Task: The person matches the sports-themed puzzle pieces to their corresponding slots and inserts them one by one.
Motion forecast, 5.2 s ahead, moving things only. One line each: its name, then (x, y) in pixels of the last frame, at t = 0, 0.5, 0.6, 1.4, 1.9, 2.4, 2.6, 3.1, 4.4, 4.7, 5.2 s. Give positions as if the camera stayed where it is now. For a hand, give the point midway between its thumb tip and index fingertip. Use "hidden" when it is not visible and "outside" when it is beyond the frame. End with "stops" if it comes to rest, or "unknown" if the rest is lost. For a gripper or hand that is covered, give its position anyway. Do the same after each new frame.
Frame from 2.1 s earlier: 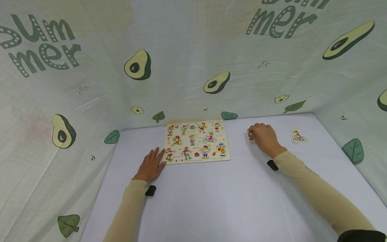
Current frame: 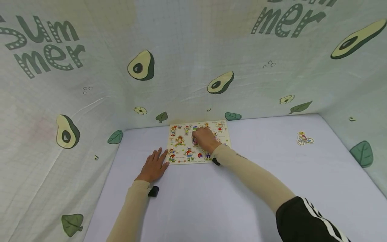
right hand: (195, 138) (195, 140) (195, 140) (202, 139) (226, 136) (252, 139) (261, 141) (281, 140) (309, 138) (310, 138) (306, 137)

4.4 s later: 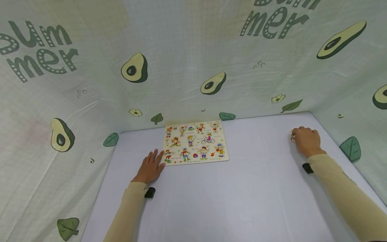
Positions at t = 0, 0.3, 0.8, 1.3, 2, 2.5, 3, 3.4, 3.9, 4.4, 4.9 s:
cyclist puzzle piece: (297, 136) (297, 136) (293, 137) (284, 136) (258, 136) (237, 137) (223, 137) (213, 138) (207, 138) stops
right hand: (301, 136) (301, 136) (298, 135) (287, 134) (260, 134) (239, 136) (224, 138) (214, 138) (207, 138) stops

